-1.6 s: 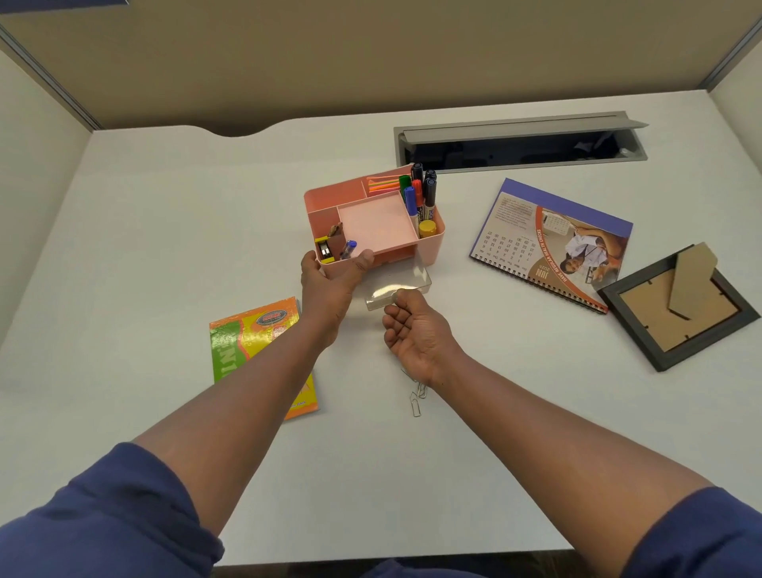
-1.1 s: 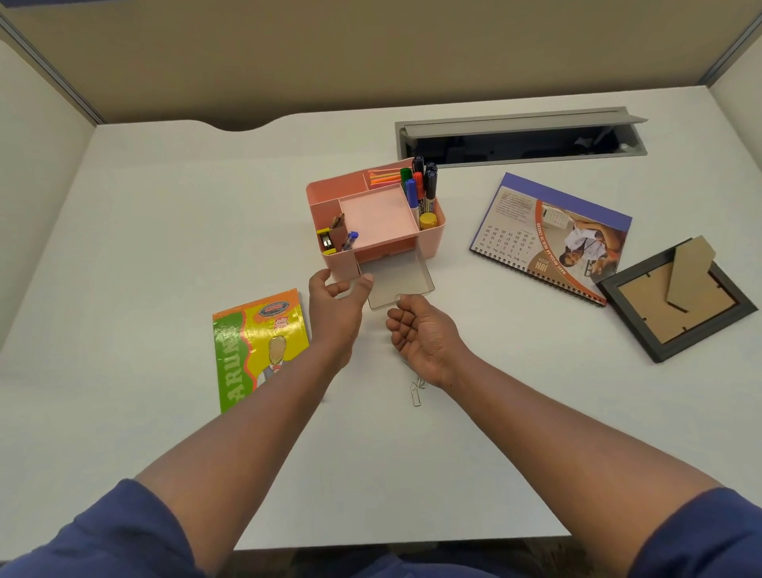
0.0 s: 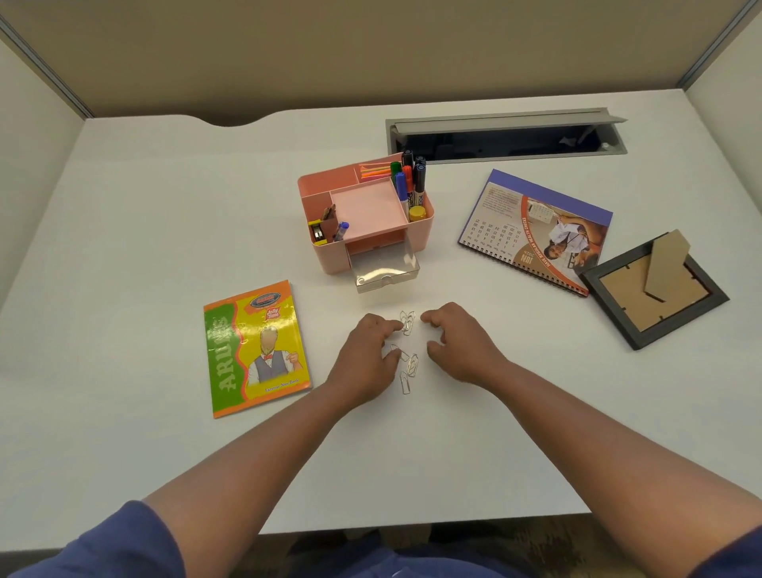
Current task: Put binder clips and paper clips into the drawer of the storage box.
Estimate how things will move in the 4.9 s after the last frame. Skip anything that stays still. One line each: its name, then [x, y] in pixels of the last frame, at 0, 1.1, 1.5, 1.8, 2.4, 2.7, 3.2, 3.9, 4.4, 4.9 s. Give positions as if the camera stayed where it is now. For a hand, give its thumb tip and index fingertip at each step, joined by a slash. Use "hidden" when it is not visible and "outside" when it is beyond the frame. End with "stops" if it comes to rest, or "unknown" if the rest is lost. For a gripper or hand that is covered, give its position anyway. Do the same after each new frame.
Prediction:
metal paper clip: [405, 329] [389, 336] [386, 342] [398, 280] hidden hidden hidden hidden hidden hidden
metal paper clip: [408, 324] [414, 341] [421, 331] [419, 292] hidden hidden hidden hidden hidden hidden
metal paper clip: [406, 317] [406, 317] [406, 317] [406, 317] [406, 317] [404, 327] [415, 348] [399, 257] hidden hidden
metal paper clip: [402, 354] [402, 354] [402, 354] [402, 354] [402, 354] [402, 354] [400, 356] [378, 260] hidden hidden
left hand: [397, 351]/[401, 325] [381, 337]/[385, 338] [375, 340]/[377, 341] [388, 296]/[388, 301] [380, 287]/[385, 286] [394, 352]/[399, 341] [389, 352]/[390, 354] [365, 265]/[375, 262] [363, 268]/[372, 258] [421, 391]/[395, 353]
right hand: [430, 342]/[423, 317] [423, 342]/[429, 347] [434, 341]/[434, 340] [427, 301]/[427, 298] [423, 296]/[414, 290] [409, 330]/[399, 323] [419, 346]/[426, 347] [409, 263]/[402, 262] [411, 270]/[400, 260] [419, 385]/[404, 349]

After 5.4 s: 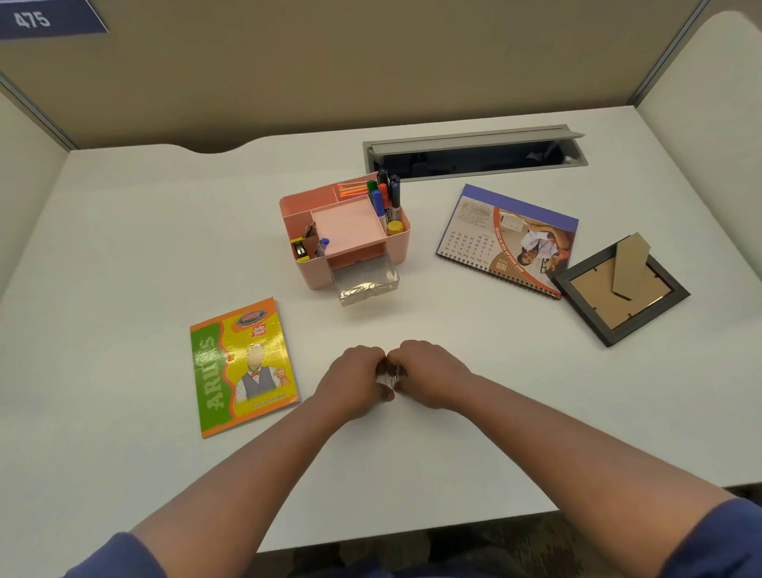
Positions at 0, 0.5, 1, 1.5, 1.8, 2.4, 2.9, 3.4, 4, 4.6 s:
metal paper clip: [391, 383] [390, 373] [387, 371] [380, 366] [378, 351] hidden hidden hidden hidden hidden
metal paper clip: [398, 371] [399, 367] [401, 365] [398, 367] [400, 346] [373, 269] [373, 269] [373, 269] hidden hidden
left hand: [391, 394]/[384, 373] [394, 378]/[379, 369] [377, 375]/[376, 374] [372, 368]/[373, 369] [372, 356]/[377, 358] [340, 277]/[354, 274] [395, 366]/[406, 355] [391, 368]/[392, 372] [363, 301]/[317, 239] [348, 289]/[307, 247]
right hand: [397, 384]/[391, 374] [415, 371]/[410, 369] [404, 367]/[402, 363] [408, 367]/[407, 370] [412, 350]/[410, 353] [394, 276]/[381, 263] [407, 376]/[412, 368] [411, 371]/[407, 375] [387, 276]/[378, 268] [384, 283]/[391, 235]

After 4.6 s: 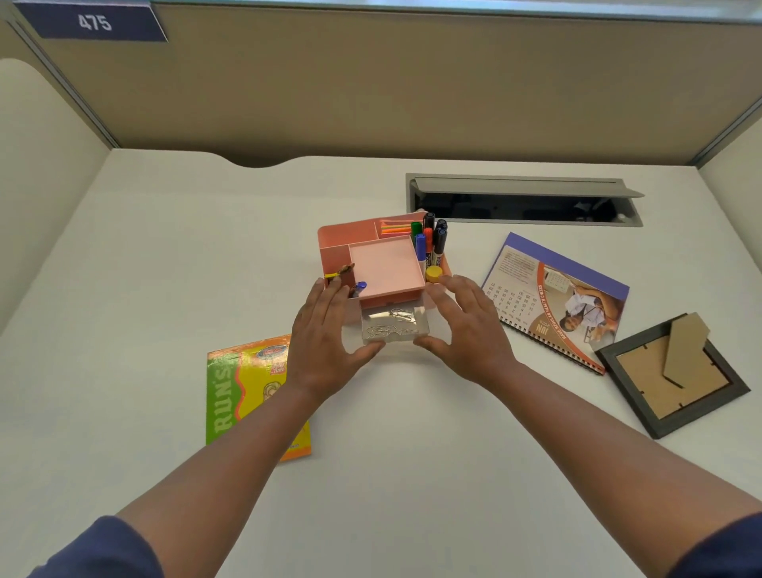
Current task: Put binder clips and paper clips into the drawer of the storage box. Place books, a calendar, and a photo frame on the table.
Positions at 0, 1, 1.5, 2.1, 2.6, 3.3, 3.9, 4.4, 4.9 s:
pink desk organizer: [385, 267] [384, 267] [383, 267] [383, 267] [386, 269] [349, 177] [359, 177] stops
clear plastic drawer: [394, 323] [390, 307] [390, 308] [357, 199] stops
left hand: [379, 339]/[341, 288] [358, 308]/[344, 292] [360, 302]/[345, 291] [364, 305]/[336, 281] [324, 280]/[347, 268] [290, 174]/[315, 170] [307, 174]/[326, 169] [305, 173]/[324, 169] [297, 198]/[297, 196]
right hand: [417, 337]/[431, 286] [422, 302]/[435, 289] [423, 294]/[434, 290] [425, 290]/[432, 284] [448, 266]/[430, 260] [406, 173]/[391, 173] [413, 179]/[403, 174] [413, 178]/[406, 173] [410, 203]/[413, 197]

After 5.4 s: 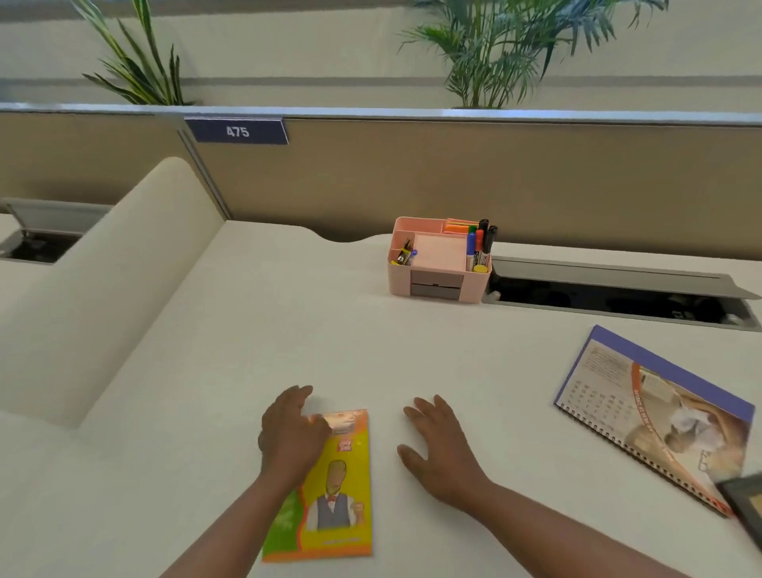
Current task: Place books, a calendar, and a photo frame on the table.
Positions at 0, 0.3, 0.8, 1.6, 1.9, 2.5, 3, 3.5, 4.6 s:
green and yellow book: [321, 485] [329, 469] [346, 463] [404, 389] [372, 375] [352, 324] [351, 279] [351, 274] [348, 268]
left hand: [318, 420]/[309, 388] [310, 477]/[276, 438] [317, 489]/[311, 469] [372, 463]/[367, 452] [347, 424]/[329, 412] [331, 342]/[311, 325] [330, 295]/[321, 286] stops
right hand: [397, 444]/[407, 407] [362, 524]/[381, 445] [379, 549]/[390, 469] [438, 440]/[433, 418] [393, 428]/[396, 382] [367, 353]/[360, 336] [355, 318]/[363, 301] [353, 317]/[364, 297] [358, 316]/[361, 295]

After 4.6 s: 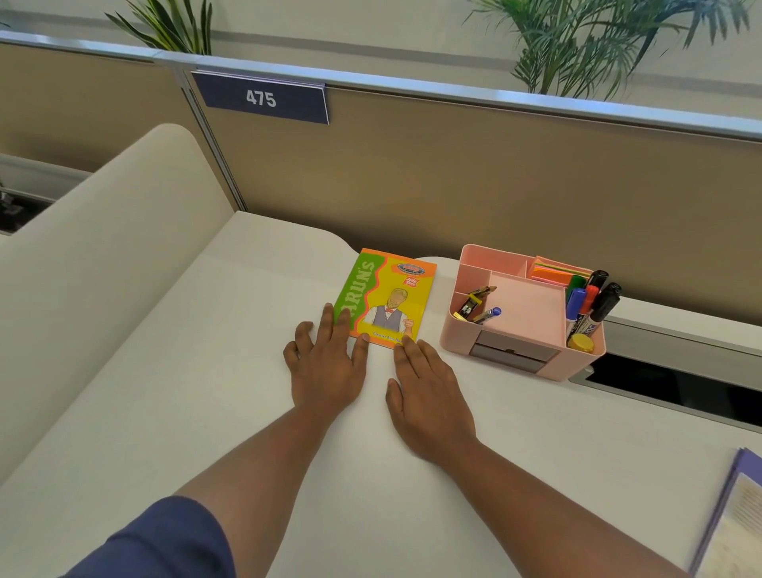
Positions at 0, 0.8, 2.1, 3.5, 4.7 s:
spiral desk calendar: [735, 520] [735, 520] [737, 535] outside outside
left hand: [360, 339]/[340, 317] [407, 420]/[399, 390] outside/[727, 563] outside [662, 441]/[700, 449]
right hand: [395, 380]/[400, 346] [463, 463]/[460, 422] outside outside outside

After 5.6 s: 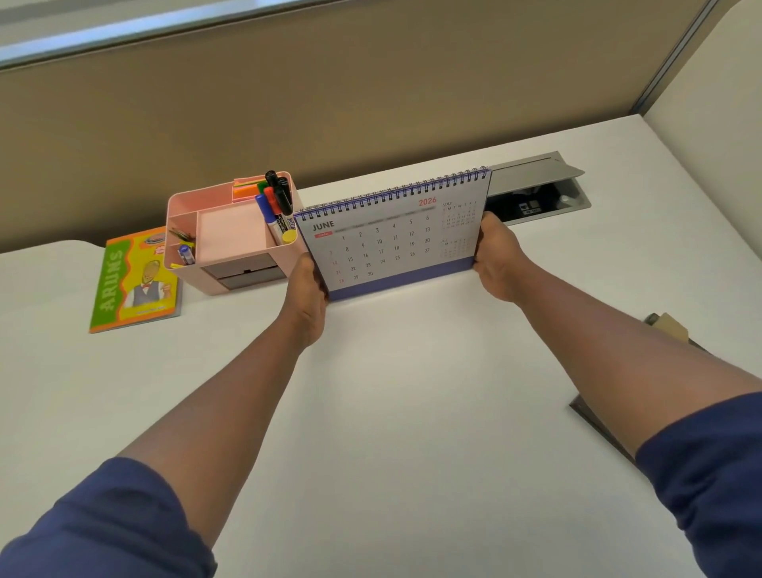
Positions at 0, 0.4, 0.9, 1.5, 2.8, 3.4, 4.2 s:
black photo frame: [661, 346] [661, 346] [661, 346] [644, 392] [589, 367] [567, 336] [559, 253]
left hand: [314, 248]/[335, 240] [309, 257]/[329, 248] [332, 303]/[341, 300] [586, 390]/[575, 358] [611, 360]/[620, 355] [571, 276]/[568, 315] [509, 274]/[516, 257]
right hand: [476, 220]/[455, 225] [481, 230]/[461, 234] [507, 261]/[495, 258] [684, 425]/[709, 390] [700, 395]/[693, 364] [633, 368]/[619, 342] [603, 264]/[603, 249]

